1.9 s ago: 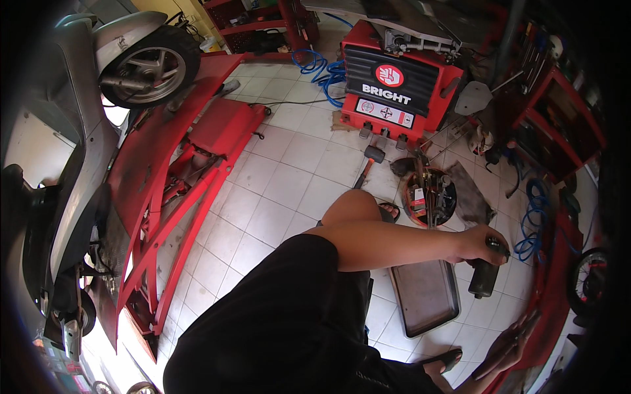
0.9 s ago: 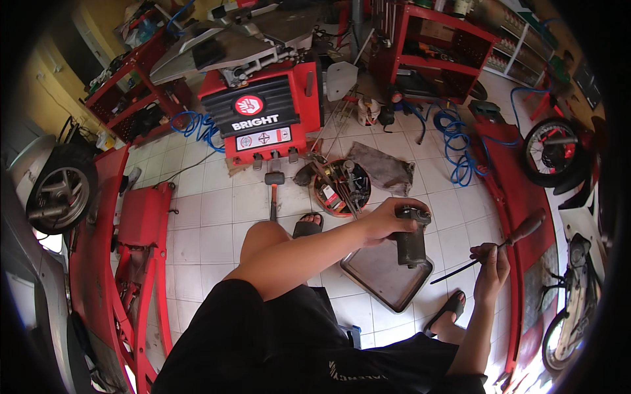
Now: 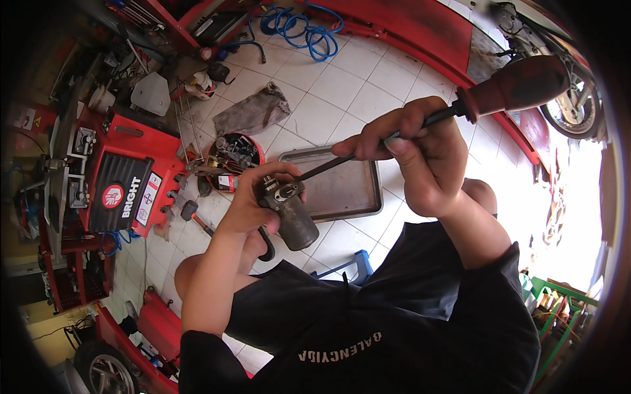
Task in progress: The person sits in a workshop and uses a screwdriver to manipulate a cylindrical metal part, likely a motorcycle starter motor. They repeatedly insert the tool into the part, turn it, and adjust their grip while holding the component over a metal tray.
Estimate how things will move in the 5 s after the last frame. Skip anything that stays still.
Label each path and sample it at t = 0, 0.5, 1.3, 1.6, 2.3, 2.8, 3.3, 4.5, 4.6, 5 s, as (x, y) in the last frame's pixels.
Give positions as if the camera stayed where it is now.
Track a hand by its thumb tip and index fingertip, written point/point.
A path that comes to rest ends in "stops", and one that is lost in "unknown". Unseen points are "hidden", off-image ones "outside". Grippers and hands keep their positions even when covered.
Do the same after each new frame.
cylindrical metal starter motor: (290, 212) (292, 214) (300, 218) (301, 218) (310, 220) (310, 222) (309, 230) (296, 229) (284, 231) (295, 256)
long red-handled screwdriver: (439, 116) (440, 136) (434, 141) (422, 129) (412, 124) (407, 112) (418, 141) (314, 113) (183, 201) outside
left hand: (282, 232)/(297, 171) (286, 234)/(302, 178) (298, 237)/(311, 185) (302, 237)/(314, 185) (305, 235)/(320, 181) (298, 238)/(322, 180) (309, 248)/(320, 192) (261, 235)/(307, 172) (246, 244)/(302, 174) (293, 271)/(310, 219)
right hand: (393, 139)/(399, 127) (400, 152)/(405, 146) (380, 165)/(388, 142) (373, 164)/(366, 129) (369, 153)/(355, 115) (357, 165)/(350, 152) (360, 178)/(356, 178) (271, 234)/(242, 144) (240, 364)/(116, 16) unknown

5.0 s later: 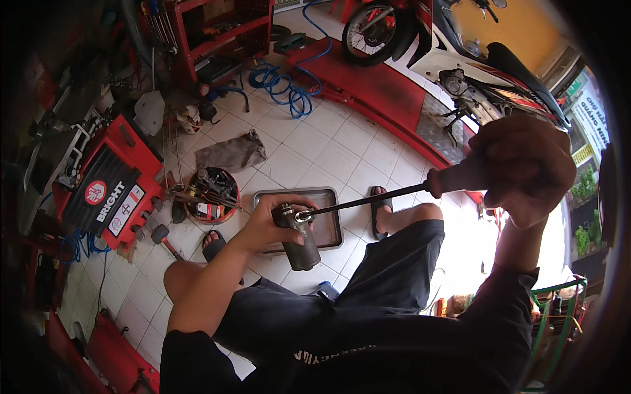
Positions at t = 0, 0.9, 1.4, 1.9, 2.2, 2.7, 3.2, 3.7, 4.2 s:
cylindrical metal starter motor: (298, 235) (272, 214) (245, 208) (242, 202) (243, 205) (251, 212) (290, 213) (281, 206) (260, 179)
long red-handled screwdriver: (419, 188) (405, 183) (327, 213) (312, 236) (309, 233) (311, 211) (362, 152) (358, 145) (359, 144)
left hand: (298, 246)/(310, 208) (274, 210)/(275, 179) (236, 184)/(237, 179) (241, 193)/(235, 181) (250, 199)/(243, 184) (265, 228)/(261, 187) (289, 228)/(296, 186) (263, 182)/(273, 187) (243, 161)/(261, 165)
right hand: (476, 207)/(485, 144) (438, 201)/(427, 181) (318, 225)/(319, 226) (310, 248)/(318, 245) (311, 244)/(317, 244) (306, 224)/(306, 223) (328, 171)/(323, 171) (330, 162)/(324, 165) (332, 165)/(327, 167)

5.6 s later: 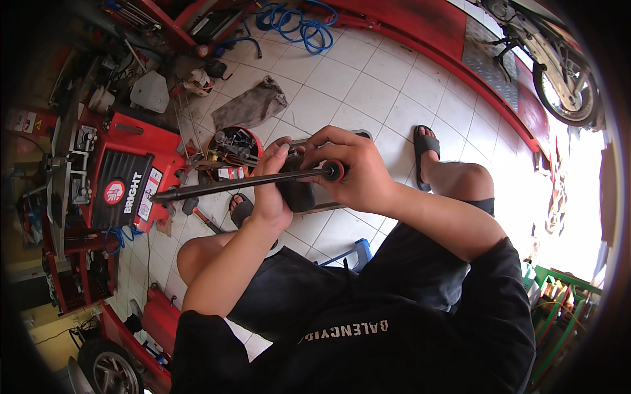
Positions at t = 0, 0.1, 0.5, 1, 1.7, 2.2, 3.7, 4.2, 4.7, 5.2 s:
long red-handled screwdriver: (301, 174) (301, 169) (301, 173) (307, 187) (319, 212) (309, 205) (400, 72) (428, 60) (423, 98) (418, 110)
left hand: (281, 149)/(290, 140) (281, 149)/(289, 139) (281, 149)/(284, 139) (277, 150)/(280, 140) (271, 152)/(294, 146) (277, 155)/(292, 149) (271, 157)/(302, 144) (277, 155)/(302, 142) (282, 152)/(298, 145) (289, 152)/(302, 145)
right hand: (312, 181)/(310, 167) (310, 182)/(310, 165) (312, 176)/(313, 162) (314, 176)/(311, 164) (311, 182)/(307, 166) (308, 182)/(307, 166) (410, 80)/(368, 59) (414, 67)/(392, 56) (409, 112)/(383, 118) (389, 126)/(375, 122)

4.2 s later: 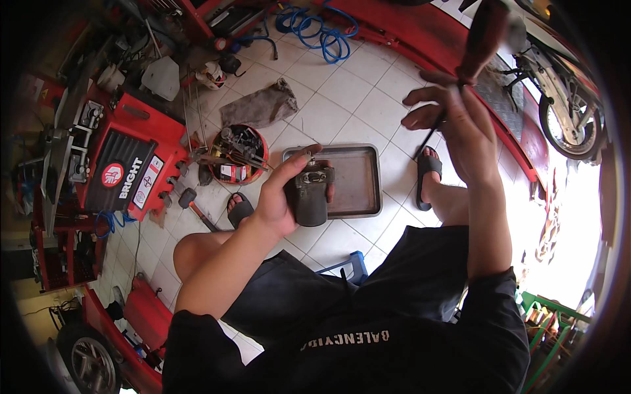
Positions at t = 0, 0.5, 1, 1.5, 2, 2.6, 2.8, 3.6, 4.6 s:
cylindrical metal starter motor: (312, 194) (312, 192) (313, 193) (314, 194) (317, 198) (322, 201) (323, 204) (329, 209) (331, 213)
long red-handled screwdriver: (457, 89) (455, 126) (448, 136) (441, 154) (426, 141) (429, 153) (432, 158) (425, 136) (408, 152)
left hand: (297, 159)/(320, 149) (300, 156)/(315, 151) (308, 158)/(319, 152) (311, 161)/(314, 155) (314, 162)/(320, 168) (316, 165)/(330, 171) (318, 168)/(330, 176) (326, 171)/(339, 181) (333, 175)/(345, 190)
right hand: (444, 94)/(424, 79) (441, 137)/(415, 139) (421, 147)/(408, 141) (391, 161)/(389, 140) (377, 159)/(370, 140) (369, 172)/(360, 158) (363, 179)/(373, 167) (360, 169)/(360, 117) (355, 189)/(350, 143)

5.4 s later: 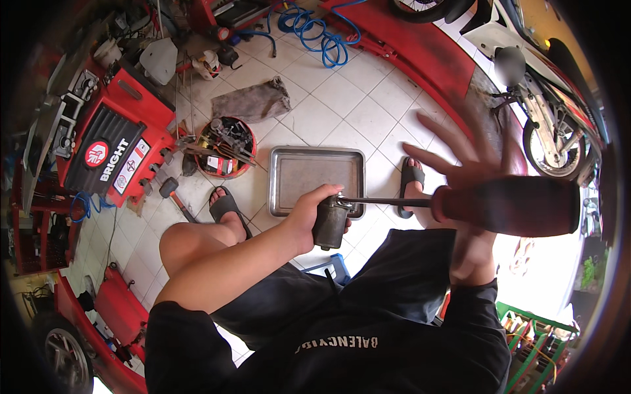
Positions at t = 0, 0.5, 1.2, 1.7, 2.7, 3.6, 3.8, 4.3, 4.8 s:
cylindrical metal starter motor: (331, 222) (309, 196) (290, 187) (280, 190) (280, 193) (281, 192) (282, 192) (291, 193) (321, 175)
long red-handled screwdriver: (424, 203) (429, 234) (413, 257) (398, 265) (397, 266) (395, 268) (396, 269) (397, 240) (420, 168)
left hand: (338, 185)/(341, 198) (323, 170)/(311, 165) (310, 184)/(294, 168) (297, 184)/(281, 167) (297, 191)/(280, 172) (299, 192)/(282, 171) (299, 191)/(284, 171) (282, 158)/(293, 160) (315, 136)/(319, 146)
right hand: (437, 232)/(444, 155) (466, 270)/(479, 239) (436, 282)/(445, 252) (424, 293)/(423, 268) (424, 293)/(426, 275) (421, 296)/(428, 280) (422, 294)/(427, 281) (427, 275)/(433, 247) (427, 195)/(412, 189)

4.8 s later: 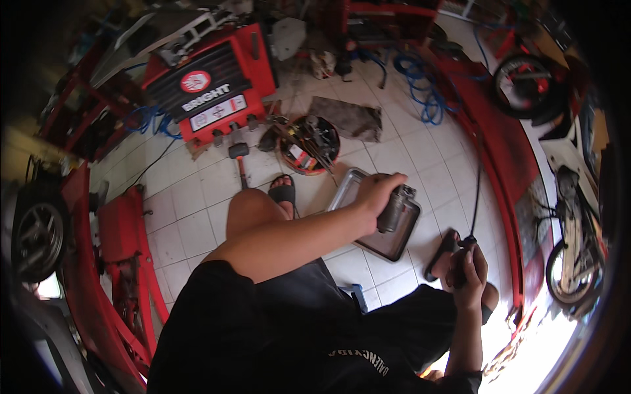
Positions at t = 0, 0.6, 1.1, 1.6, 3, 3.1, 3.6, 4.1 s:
cylindrical metal starter motor: (394, 209) (398, 172) (385, 162) hidden (358, 206) (356, 213) (364, 217) (391, 217)
long red-handled screwdriver: (471, 231) (433, 178) (185, 132) (264, 114) (446, 167) (452, 171) (442, 184) (429, 184)
left hand: (405, 176)/(401, 185) (400, 150)/(393, 159) (382, 146)/(379, 155) (381, 141)/(378, 151) (368, 179)/(361, 185) (366, 187)/(363, 193) (376, 193)/(371, 199) (402, 205)/(392, 209)
right hand: (470, 253)/(458, 247) (443, 170)/(433, 173) (201, 158)/(196, 159) (262, 169)/(255, 137) (451, 187)/(434, 196) (457, 191)/(440, 198) (451, 196)/(434, 198) (439, 197)/(423, 202)

